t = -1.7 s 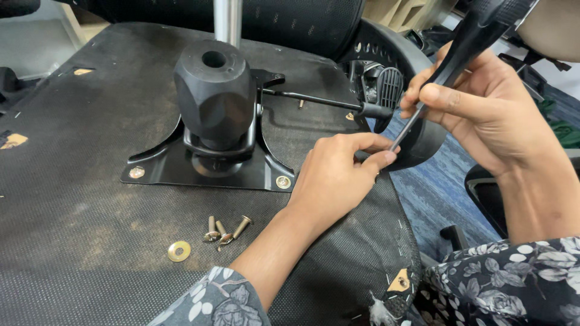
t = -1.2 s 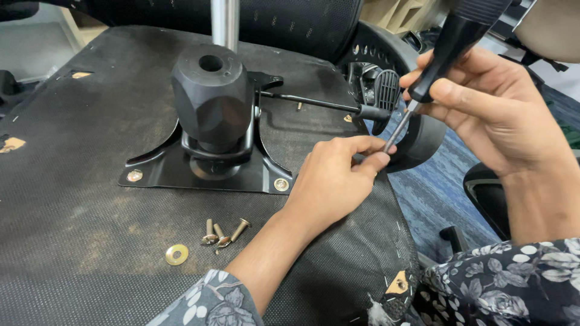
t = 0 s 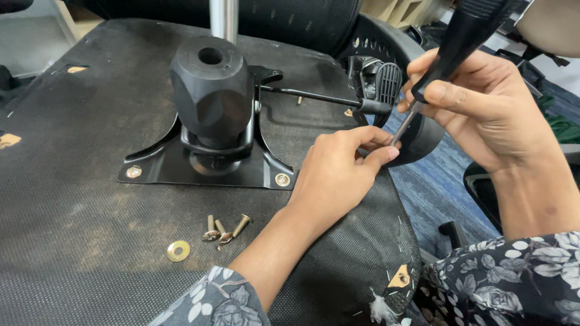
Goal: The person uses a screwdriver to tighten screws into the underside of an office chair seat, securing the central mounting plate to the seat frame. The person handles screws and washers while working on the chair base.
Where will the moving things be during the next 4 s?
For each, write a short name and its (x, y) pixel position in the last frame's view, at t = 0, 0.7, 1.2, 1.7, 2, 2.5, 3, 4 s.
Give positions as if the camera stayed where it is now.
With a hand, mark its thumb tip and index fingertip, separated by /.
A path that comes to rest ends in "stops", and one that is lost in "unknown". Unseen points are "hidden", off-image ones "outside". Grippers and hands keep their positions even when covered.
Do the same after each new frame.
black-handled screwdriver: (435, 75) (435, 74) (433, 74) (424, 71) (428, 67) (440, 71) (437, 72) (445, 77)
left hand: (396, 149)/(396, 139) (390, 150)/(391, 142) (373, 143)/(386, 138) (384, 151)/(384, 149) (380, 149)/(384, 146) (387, 153)/(384, 153) (379, 154)/(381, 143) (377, 150)/(385, 142)
right hand: (433, 90)/(424, 73) (435, 94)/(430, 72) (438, 91)/(426, 69) (435, 79)/(416, 50) (442, 79)/(413, 57) (432, 87)/(426, 69) (456, 71)/(429, 49) (441, 91)/(444, 71)

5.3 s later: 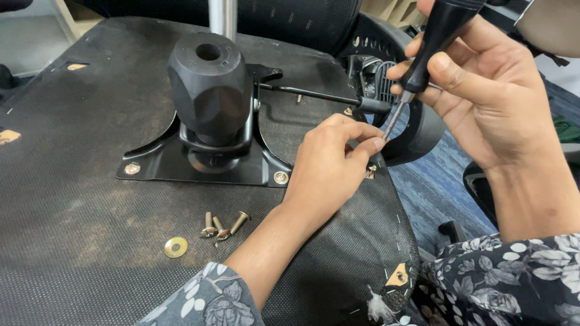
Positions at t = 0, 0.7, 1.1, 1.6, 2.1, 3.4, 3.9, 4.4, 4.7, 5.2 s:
black-handled screwdriver: (422, 66) (421, 67) (421, 73) (413, 70) (428, 67) (432, 72) (427, 75) (428, 76) (425, 74) (440, 77)
left hand: (379, 142)/(382, 136) (382, 143)/(383, 134) (383, 145)/(385, 138) (386, 150)/(383, 143) (379, 146)/(383, 140) (379, 150)/(385, 144) (376, 150)/(384, 148) (381, 152)/(383, 145) (382, 150)/(382, 145) (387, 157)/(387, 151)
right hand: (435, 60)/(426, 8) (436, 62)/(427, 15) (418, 78)/(410, 56) (414, 91)/(399, 56) (431, 88)/(403, 56) (429, 88)/(424, 63) (436, 89)/(415, 58) (414, 92)/(403, 67) (432, 88)/(406, 71) (426, 93)/(422, 73)

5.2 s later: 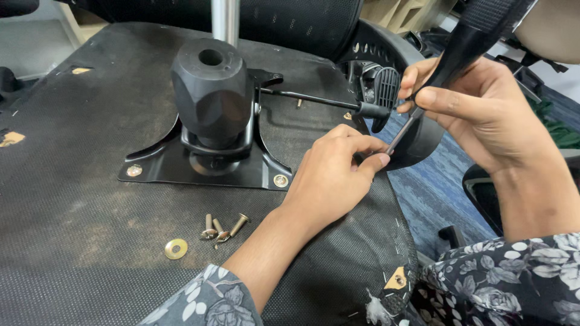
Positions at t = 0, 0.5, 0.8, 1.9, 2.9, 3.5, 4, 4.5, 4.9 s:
black-handled screwdriver: (438, 81) (438, 80) (439, 79) (429, 79) (435, 77) (438, 75) (450, 78) (442, 76) (436, 76)
left hand: (386, 160)/(386, 154) (377, 156)/(383, 157) (384, 157)/(384, 152) (380, 156)/(378, 156) (375, 163)/(378, 162) (354, 159)/(376, 154) (359, 169)/(370, 158) (364, 178)/(371, 157) (365, 180)/(372, 154)
right hand: (424, 97)/(420, 77) (449, 88)/(416, 63) (432, 94)/(424, 82) (431, 89)/(421, 70) (430, 86)/(413, 61) (442, 88)/(420, 51) (426, 75)/(432, 68) (485, 49)/(426, 26) (506, 46)/(453, 23)

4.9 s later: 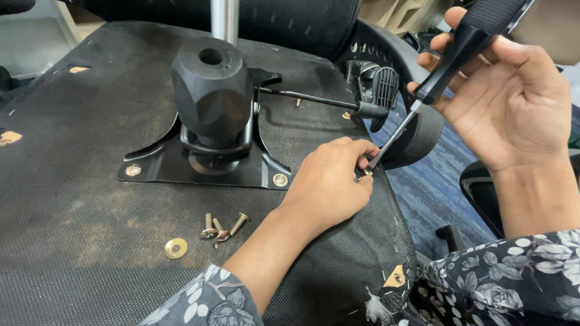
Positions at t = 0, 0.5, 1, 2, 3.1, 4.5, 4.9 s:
right hand: (508, 50)/(456, 27) (489, 54)/(474, 48) (511, 25)/(444, 17) (463, 48)/(452, 40) (474, 55)/(461, 44) (449, 72)/(453, 54) (458, 83)/(438, 38)

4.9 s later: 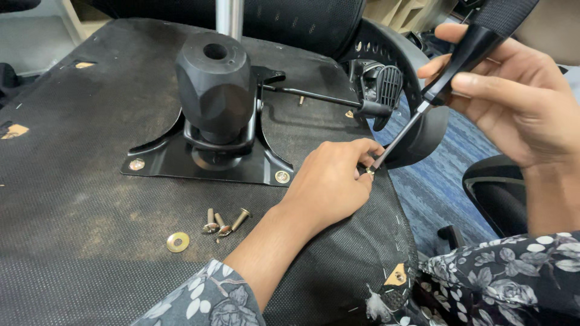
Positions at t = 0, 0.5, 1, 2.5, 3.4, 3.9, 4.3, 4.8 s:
right hand: (463, 79)/(444, 33) (449, 80)/(443, 49) (449, 75)/(442, 56) (450, 91)/(424, 65) (439, 101)/(436, 81) (439, 99)/(435, 73) (456, 99)/(428, 72) (438, 109)/(442, 86)

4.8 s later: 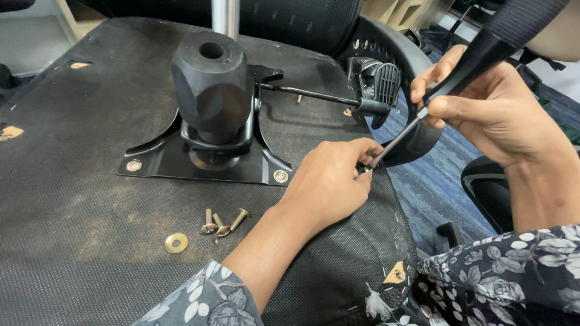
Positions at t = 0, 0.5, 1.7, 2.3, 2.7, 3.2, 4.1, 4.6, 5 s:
black-handled screwdriver: (449, 85) (440, 77) (442, 79) (454, 94) (452, 92) (454, 90) (440, 80) (439, 81) (432, 81)
right hand: (436, 107)/(441, 84) (446, 91)/(432, 77) (448, 93)/(432, 84) (453, 111)/(447, 94) (451, 108)/(445, 93) (451, 104)/(446, 93) (446, 97)/(420, 78) (426, 102)/(425, 86) (423, 99)/(417, 72)

